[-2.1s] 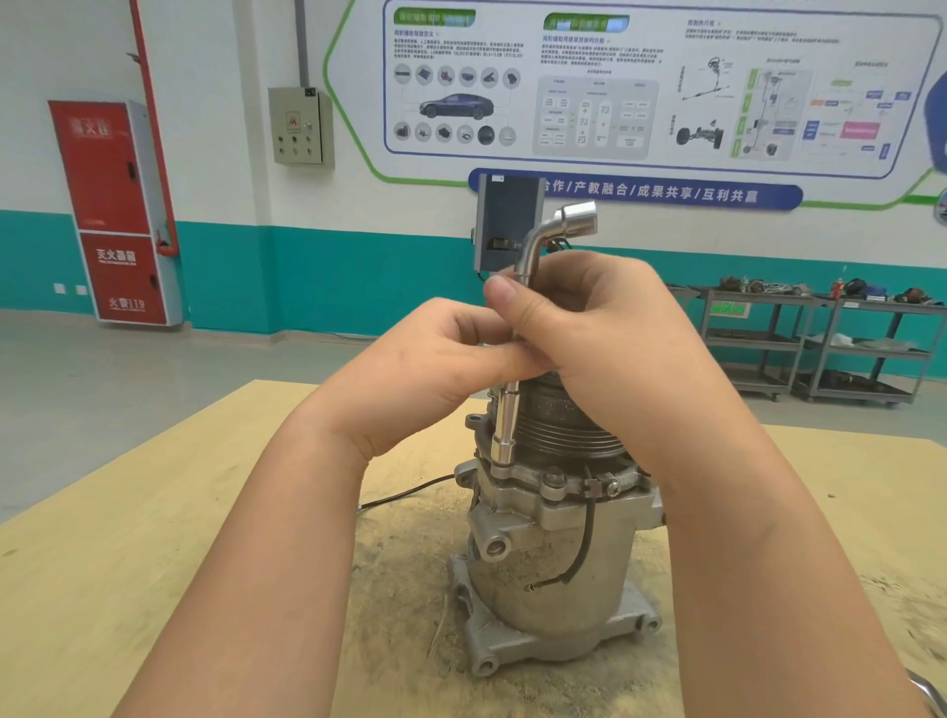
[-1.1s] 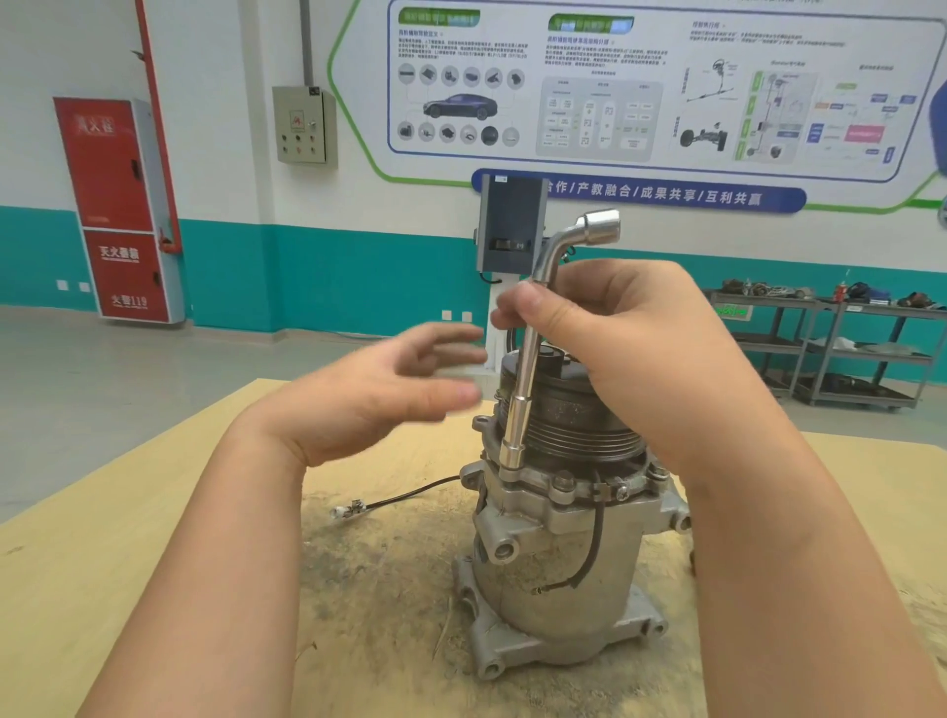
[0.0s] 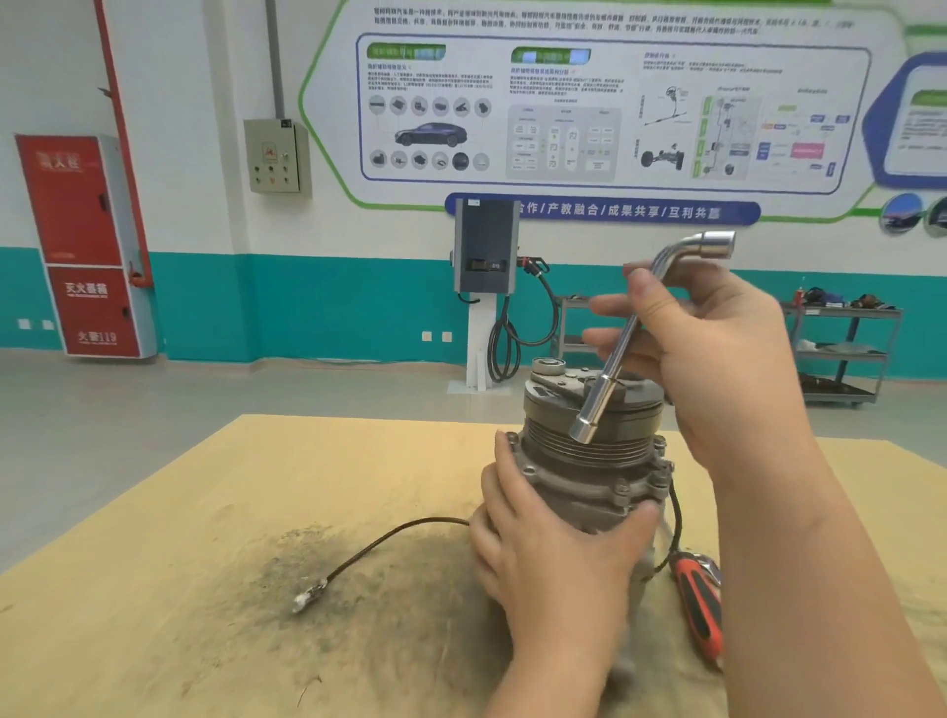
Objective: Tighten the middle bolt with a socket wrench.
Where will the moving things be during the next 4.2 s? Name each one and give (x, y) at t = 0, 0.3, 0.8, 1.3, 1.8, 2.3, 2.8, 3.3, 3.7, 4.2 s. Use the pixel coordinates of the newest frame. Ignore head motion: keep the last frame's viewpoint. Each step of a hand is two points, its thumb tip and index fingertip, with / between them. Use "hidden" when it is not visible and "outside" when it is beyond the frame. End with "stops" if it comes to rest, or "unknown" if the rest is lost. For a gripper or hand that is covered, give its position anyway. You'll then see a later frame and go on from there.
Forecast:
L-shaped chrome socket wrench: (632, 326) (627, 351) (581, 361) (590, 361) (697, 371) (692, 371) (671, 367) (679, 362) (691, 364) (686, 366)
metal compressor with pulley and cable: (589, 526) (624, 535) (609, 522) (611, 519) (606, 511) (618, 507) stops
left hand: (662, 502)/(493, 426) (664, 529)/(510, 440) (590, 493)/(553, 421) (629, 494)/(541, 415) (690, 494)/(577, 481) (712, 386)/(686, 393) (694, 372)/(690, 383) (682, 368)/(710, 379) (709, 385)/(684, 390) (698, 381)/(693, 385)
right hand: (632, 271)/(627, 274) (623, 293)/(631, 290) (566, 308)/(582, 309) (564, 317)/(576, 334) (666, 323)/(688, 337) (657, 328)/(706, 341) (656, 337)/(654, 341) (665, 344)/(638, 344) (681, 360)/(695, 363) (673, 345)/(675, 359)

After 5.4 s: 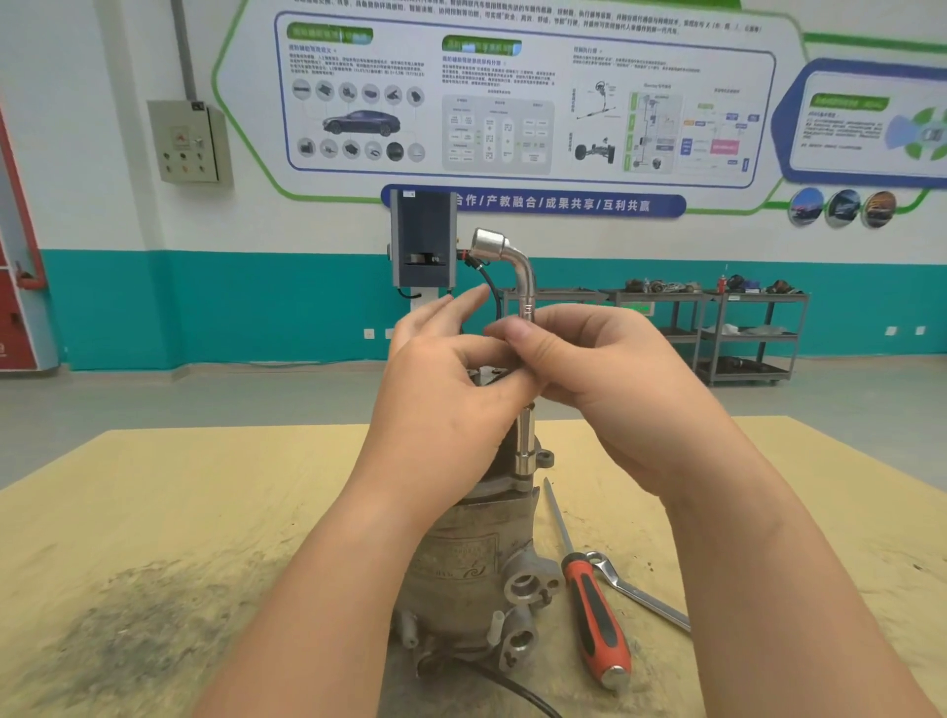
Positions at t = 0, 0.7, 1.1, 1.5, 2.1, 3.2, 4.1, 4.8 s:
L-shaped chrome socket wrench: (527, 352) (527, 353) (528, 357) (524, 356) (528, 358) (531, 358) (522, 344) (556, 378)
left hand: (542, 357)/(552, 353) (539, 351)/(550, 362) (548, 361)/(542, 379) (545, 363)/(551, 383) (540, 366)/(546, 387) (546, 355)/(555, 393) (529, 278)/(511, 359) (403, 385)/(380, 346)
right hand: (499, 326)/(485, 338) (515, 306)/(497, 304) (499, 315)/(498, 323) (493, 322)/(518, 337) (490, 330)/(513, 344) (512, 340)/(495, 346) (512, 350)/(504, 366) (579, 305)/(569, 337)

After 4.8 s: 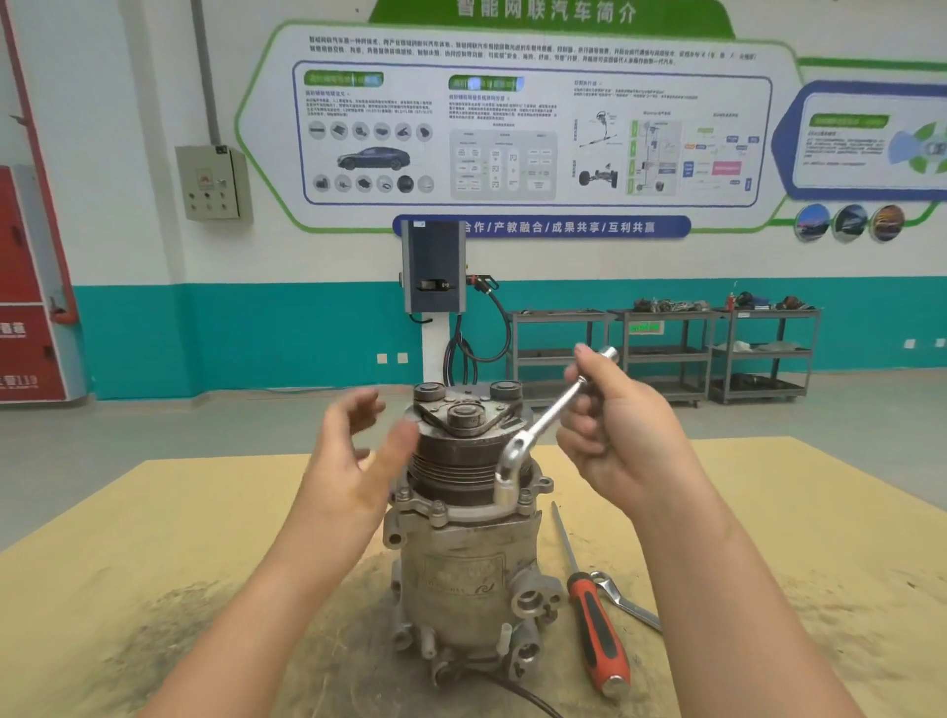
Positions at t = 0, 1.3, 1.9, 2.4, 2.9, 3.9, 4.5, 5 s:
L-shaped chrome socket wrench: (550, 413) (607, 444) (541, 548) (567, 460) (635, 473) (642, 481) (589, 494) (613, 448)
metal compressor with pulley and cable: (468, 536) (468, 527) (451, 525) (438, 564) (441, 576) (415, 611) (418, 612) (405, 611)
left hand: (420, 427)/(398, 388) (475, 531)/(423, 440) (478, 522)/(428, 450) (458, 569)/(396, 457) (448, 666)/(393, 494) (435, 622)/(352, 487) (423, 603)/(340, 490) (412, 593)/(345, 483)
right hand: (569, 350)/(560, 378) (603, 407)/(617, 435) (512, 478)/(529, 522) (518, 432)/(499, 455) (650, 439)/(600, 465) (623, 463)/(633, 448) (524, 460)/(504, 459) (610, 441)/(611, 415)

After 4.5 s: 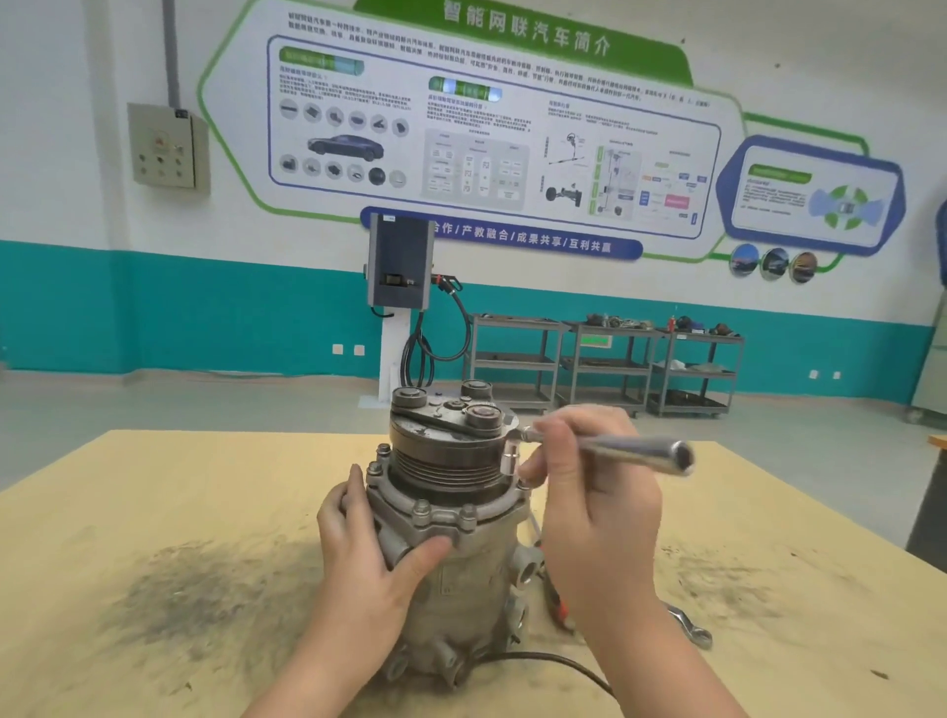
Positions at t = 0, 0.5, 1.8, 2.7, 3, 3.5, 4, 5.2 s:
L-shaped chrome socket wrench: (592, 443) (588, 429) (612, 430) (580, 431) (598, 487) (594, 435) (577, 423) (581, 485)
left hand: (442, 538)/(356, 454) (436, 528)/(361, 448) (439, 539)/(371, 464) (455, 555)/(378, 466) (454, 558)/(372, 460) (446, 554)/(367, 458) (467, 577)/(378, 458) (465, 563)/(385, 455)
right hand: (547, 418)/(532, 418) (585, 423)/(589, 403) (624, 401)/(598, 416) (568, 419)/(575, 411) (576, 458)/(554, 448) (601, 412)/(589, 415) (587, 392)/(578, 408) (557, 459)/(532, 463)

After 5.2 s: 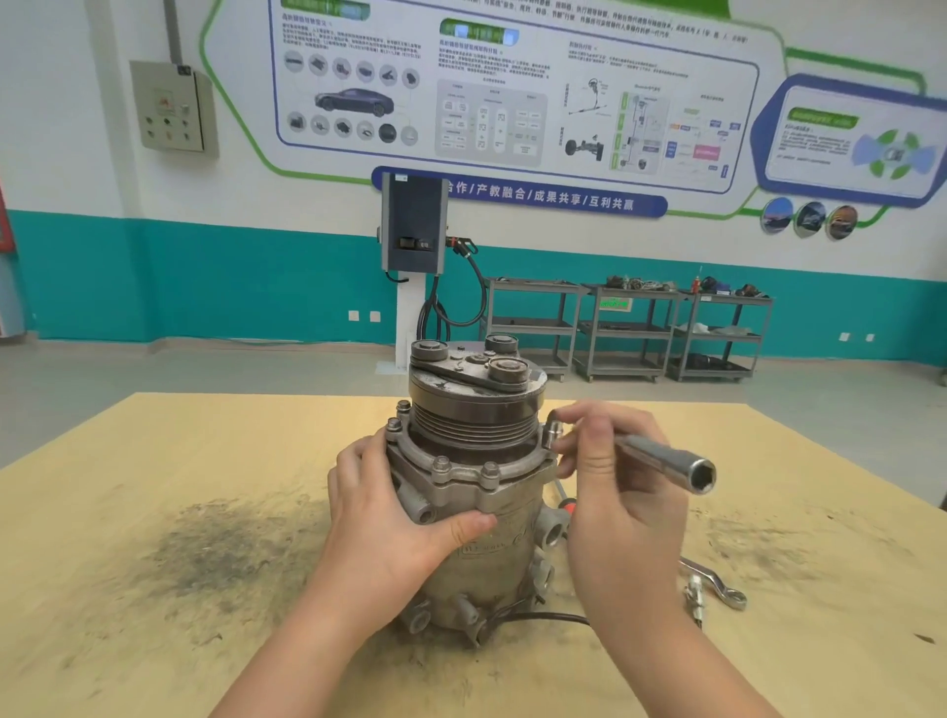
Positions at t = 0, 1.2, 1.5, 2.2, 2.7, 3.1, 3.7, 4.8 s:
L-shaped chrome socket wrench: (621, 440) (625, 394) (630, 440) (619, 391) (607, 395) (658, 424) (670, 405) (644, 425)
left hand: (492, 521)/(405, 412) (494, 525)/(415, 426) (500, 521)/(413, 421) (456, 513)/(407, 406) (488, 522)/(401, 417) (492, 535)/(408, 418) (492, 516)/(404, 421) (502, 512)/(396, 403)
right hand: (594, 412)/(566, 417) (607, 383)/(621, 370) (600, 412)/(588, 392) (624, 362)/(614, 381) (616, 368)/(616, 386) (682, 396)/(669, 404) (682, 376)/(663, 377) (626, 391)/(635, 376)

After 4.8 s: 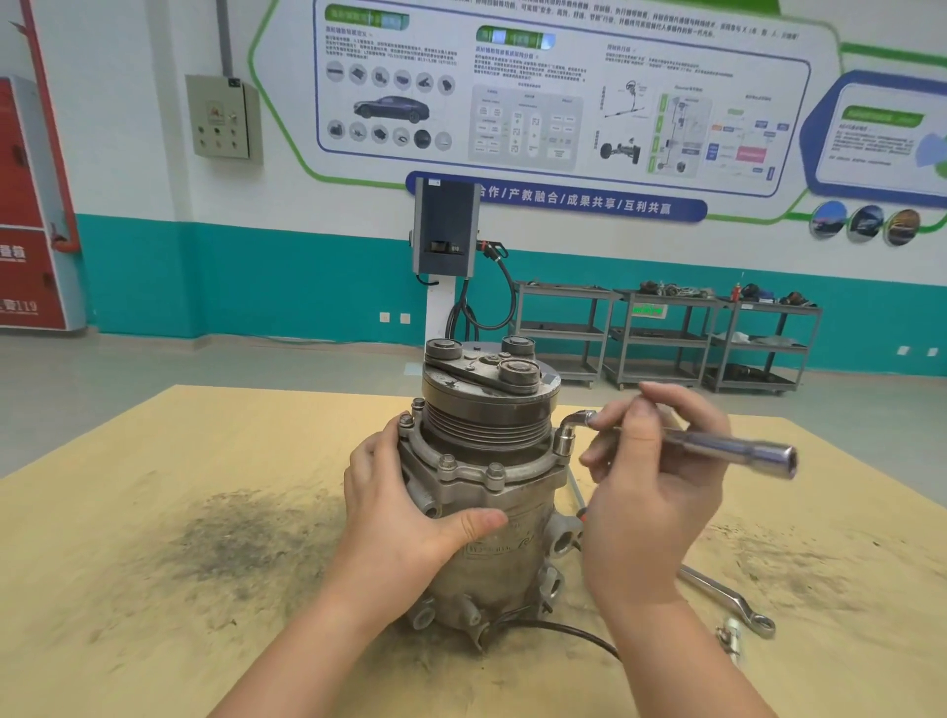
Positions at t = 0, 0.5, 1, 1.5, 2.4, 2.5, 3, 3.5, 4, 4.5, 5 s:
L-shaped chrome socket wrench: (660, 434) (661, 419) (685, 446) (677, 437) (652, 417) (656, 416) (641, 413) (642, 395) (642, 419) (663, 441) (637, 410)
left hand: (510, 518)/(411, 402) (482, 477)/(392, 414) (476, 490)/(430, 408) (498, 504)/(429, 450) (449, 471)/(412, 401) (449, 470)/(403, 394) (497, 531)/(408, 390) (496, 512)/(424, 411) (497, 513)/(423, 404) (496, 511)/(427, 407) (494, 503)/(425, 403)
right hand: (642, 398)/(651, 382) (667, 390)/(669, 390) (676, 405)/(683, 399) (688, 403)/(682, 407) (654, 405)/(657, 387) (654, 402)/(661, 392) (642, 397)/(644, 387) (638, 370)/(640, 377) (648, 406)/(650, 394) (628, 387)/(599, 399) (627, 386)/(636, 386)

